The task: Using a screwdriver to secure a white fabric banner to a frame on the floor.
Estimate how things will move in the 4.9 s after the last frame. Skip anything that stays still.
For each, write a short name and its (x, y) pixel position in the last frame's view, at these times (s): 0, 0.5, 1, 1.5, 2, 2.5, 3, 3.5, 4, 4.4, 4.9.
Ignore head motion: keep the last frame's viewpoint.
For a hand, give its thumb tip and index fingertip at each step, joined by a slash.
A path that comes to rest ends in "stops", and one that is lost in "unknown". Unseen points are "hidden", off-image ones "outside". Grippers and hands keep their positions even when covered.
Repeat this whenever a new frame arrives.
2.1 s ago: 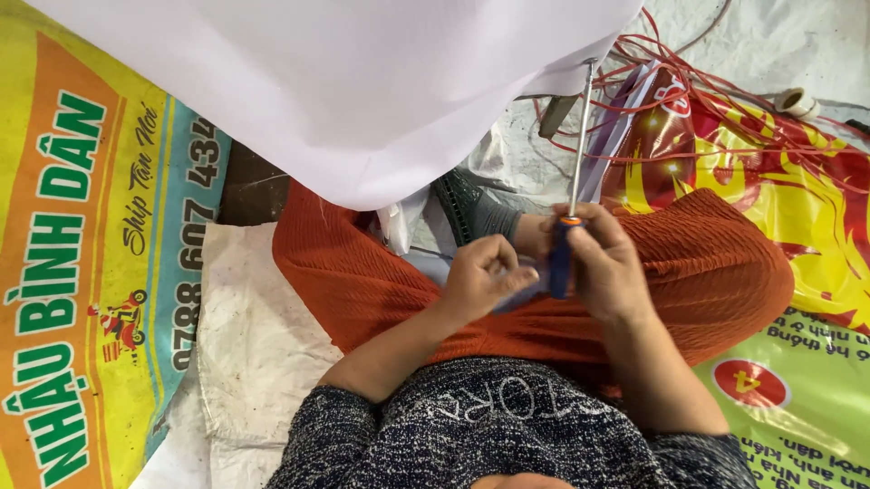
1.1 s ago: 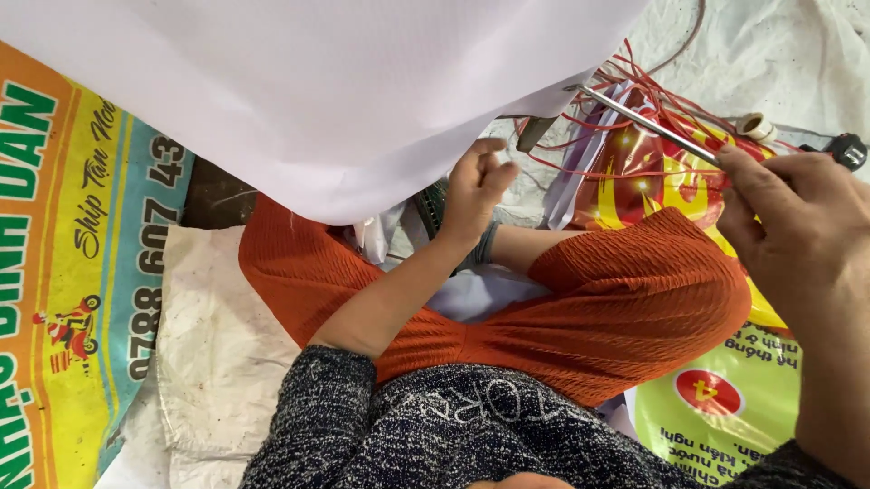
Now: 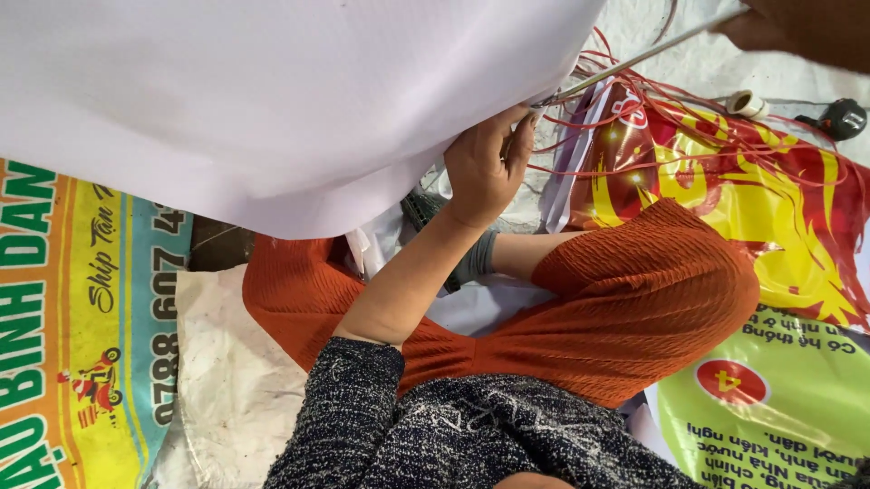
screwdriver with blue and orange handle: (714, 23) (648, 133) (577, 128) (568, 135) (568, 151) (534, 230) (534, 227) (522, 235) (519, 239) (541, 241) (536, 250)
white fabric banner: (299, 98) (298, 96) (280, 100) (281, 103) (283, 105) (292, 112) stops
left hand: (535, 117)/(529, 102) (523, 113)/(519, 106) (510, 108)/(505, 102) (512, 124)/(509, 100) (509, 130)/(507, 113) (512, 128)/(531, 123) (515, 130)/(528, 122) (525, 159)/(540, 174) (526, 154)/(526, 173) (529, 163)/(537, 164) (527, 158)/(542, 158)
right hand: (738, 72)/(783, 41) (593, 135)/(599, 124) (528, 120)/(531, 103) (528, 126)/(525, 104) (529, 165)/(543, 145) (523, 257)/(512, 222) (523, 254)/(512, 218) (531, 262)/(512, 212) (540, 313)/(516, 298) (563, 317)/(521, 281) (572, 300)/(498, 305)

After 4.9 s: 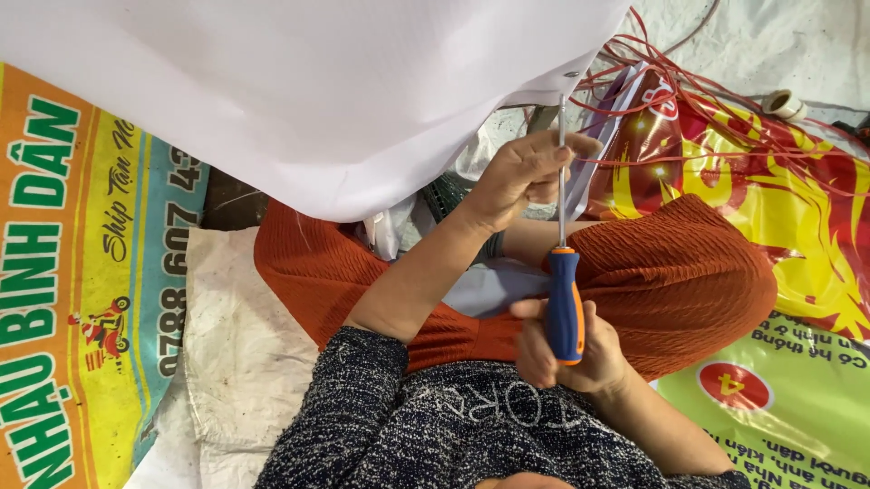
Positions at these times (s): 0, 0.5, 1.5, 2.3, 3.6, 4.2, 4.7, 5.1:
screwdriver with blue and orange handle: (563, 247) (573, 234) (567, 227) (570, 233) (574, 236) (621, 125) (617, 99) (651, 90)
white fabric banner: (329, 83) (329, 83) (329, 83) (329, 83) (329, 83) (329, 83) (371, 63) (378, 86)
left hand: (564, 152)/(579, 153) (581, 156)/(579, 168) (571, 143)/(591, 149) (564, 133)/(581, 136) (576, 129)/(556, 146) (516, 176)/(519, 182) (433, 209)/(437, 215) (420, 202)/(429, 207)
right hand: (596, 302)/(518, 300) (553, 303)/(564, 256) (588, 275)/(548, 248) (606, 273)/(561, 242) (596, 266)/(557, 239) (595, 91)/(606, 81) (615, 70)/(624, 64) (636, 66)/(645, 72)

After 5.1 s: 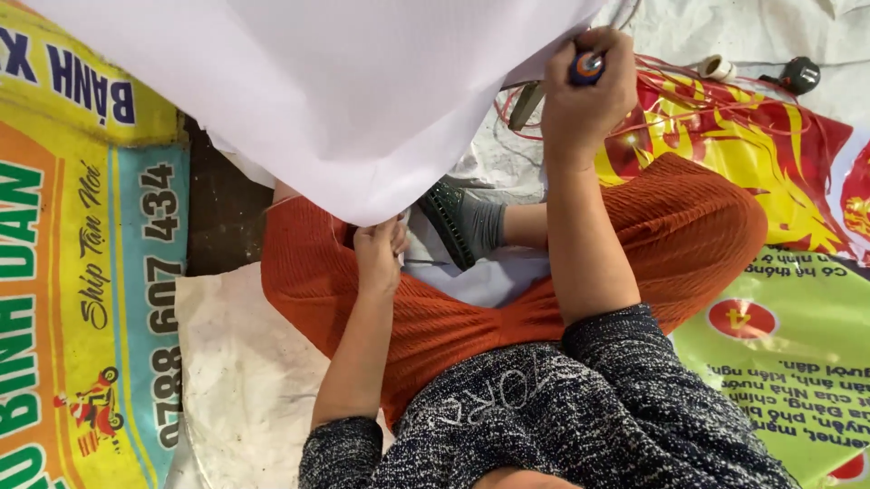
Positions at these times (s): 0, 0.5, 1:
screwdriver with blue and orange handle: (589, 62) (629, 88) (619, 162)
white fabric banner: (347, 79) (363, 91) (326, 142)
left hand: (394, 211)/(404, 215) (456, 177)/(445, 182) (505, 192)/(504, 182)
right hand: (572, 45)/(581, 47) (584, 79)/(599, 65) (590, 137)/(597, 125)

